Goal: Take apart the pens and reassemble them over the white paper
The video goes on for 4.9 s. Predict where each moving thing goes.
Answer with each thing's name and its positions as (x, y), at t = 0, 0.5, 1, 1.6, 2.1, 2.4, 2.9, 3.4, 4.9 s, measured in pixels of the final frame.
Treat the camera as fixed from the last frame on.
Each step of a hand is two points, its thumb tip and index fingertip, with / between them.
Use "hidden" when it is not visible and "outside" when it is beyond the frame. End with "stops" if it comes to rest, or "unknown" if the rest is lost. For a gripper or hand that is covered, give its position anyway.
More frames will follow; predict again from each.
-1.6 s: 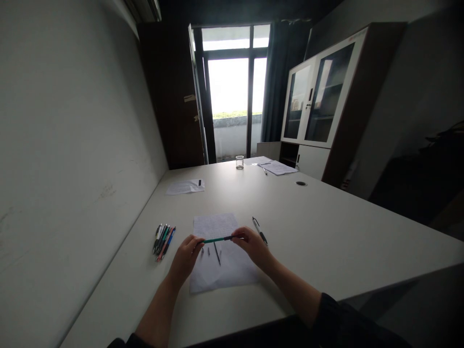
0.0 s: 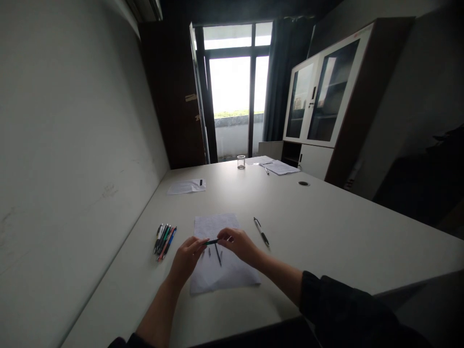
black pen grip sleeve: (213, 242) (210, 235) (212, 237) (212, 239) (212, 240) (213, 241) (213, 241) (213, 240) (206, 234)
tiny silver pen ring: (221, 252) (221, 252) (221, 252) (222, 238) (219, 237) (220, 237) (221, 239) (220, 239) hidden
right hand: (219, 242)/(219, 240) (222, 244)/(221, 240) (222, 251)/(221, 247) (224, 240)/(222, 239) (223, 241)/(220, 239) (223, 241)/(221, 238) (223, 242)/(223, 241) (223, 241)/(221, 241) (221, 254)/(221, 253)

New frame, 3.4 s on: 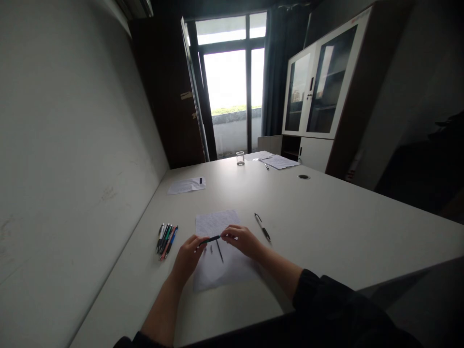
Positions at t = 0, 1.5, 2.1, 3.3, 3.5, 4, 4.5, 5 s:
black pen grip sleeve: (214, 238) (206, 232) (205, 230) (210, 235) (211, 235) (211, 237) stops
thin ink refill: (220, 251) (220, 253) (219, 239) (223, 226) (219, 232) (219, 234) stops
right hand: (224, 238)/(222, 239) (223, 251)/(223, 250) (221, 241)/(218, 240) (232, 222)/(232, 222) (227, 229)/(227, 229) (225, 233)/(224, 231) (224, 236)/(223, 235) (224, 237)/(223, 238)

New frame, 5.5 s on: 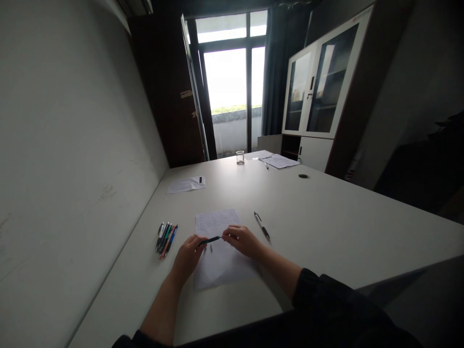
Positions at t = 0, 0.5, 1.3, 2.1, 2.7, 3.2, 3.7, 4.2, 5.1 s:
green pen barrel: (206, 242) (206, 242) (199, 234) (198, 236) (199, 236) stops
black pen grip sleeve: (213, 239) (214, 240) (204, 230) (204, 232) (205, 231) (207, 233) stops
thin ink refill: (220, 237) (221, 238) (211, 225) (211, 227) (212, 227) (214, 229) (214, 229) (215, 230) hidden
small pen spring: (211, 248) (211, 248) (211, 248) (212, 248) (216, 230) (217, 227) (217, 227) (216, 229) (215, 233)
left hand: (205, 245)/(209, 242) (205, 245)/(210, 242) (197, 239)/(200, 236) (197, 239)/(200, 236) (198, 239)/(200, 236) (199, 240)/(202, 237) stops
right hand: (224, 238)/(224, 240) (224, 237)/(226, 243) (214, 247)/(214, 244) (213, 251)/(212, 245) (219, 231)/(220, 230) (221, 226)/(222, 226) (222, 225)/(222, 225) (220, 227)/(220, 227) (218, 234)/(217, 232)

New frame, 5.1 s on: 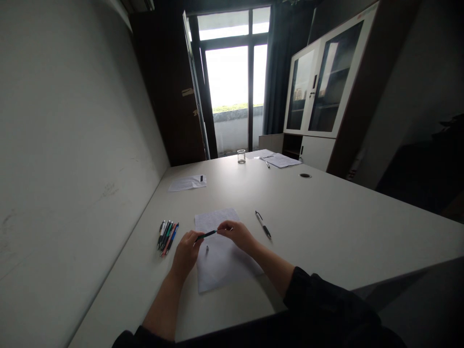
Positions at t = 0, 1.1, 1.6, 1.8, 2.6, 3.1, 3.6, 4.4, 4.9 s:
silver pen tip cone: (207, 250) (207, 250) (210, 250) (212, 250) (220, 228) (217, 230) (217, 230) hidden hidden
right hand: (219, 232)/(219, 230) (214, 247)/(209, 242) (215, 250)/(211, 251) (214, 248)/(212, 250) (221, 228)/(219, 228) (220, 230)/(217, 230) (220, 231)/(218, 230) (219, 235)/(218, 233) (219, 236)/(217, 234)

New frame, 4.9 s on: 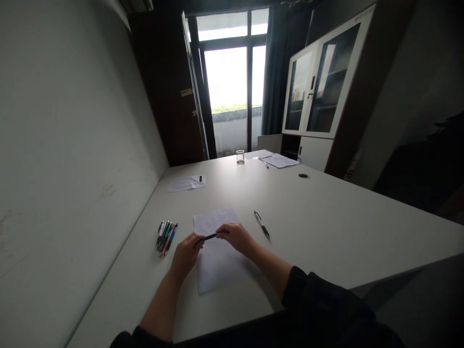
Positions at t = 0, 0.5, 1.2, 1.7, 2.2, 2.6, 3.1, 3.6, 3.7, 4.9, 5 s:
right hand: (218, 236)/(216, 234) (217, 235)/(216, 236) (217, 235)/(215, 232) (217, 235)/(215, 236) (217, 231)/(218, 237) (217, 235)/(217, 232) (218, 234)/(219, 240) (218, 235)/(221, 243) (217, 233)/(222, 245) (218, 235)/(216, 234) (218, 234)/(217, 235)

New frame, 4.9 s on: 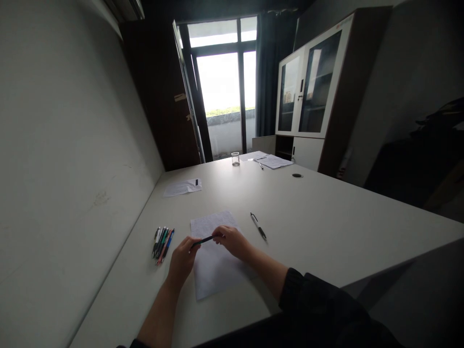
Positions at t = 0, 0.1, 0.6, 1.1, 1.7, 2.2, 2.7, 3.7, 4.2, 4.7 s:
right hand: (214, 239)/(213, 237) (215, 238)/(214, 239) (214, 238)/(213, 237) (214, 238)/(215, 241) (216, 239)/(218, 246) (215, 238)/(215, 243) (216, 239)/(216, 246) (215, 238)/(216, 244) (215, 240)/(218, 247) (212, 245)/(211, 243)

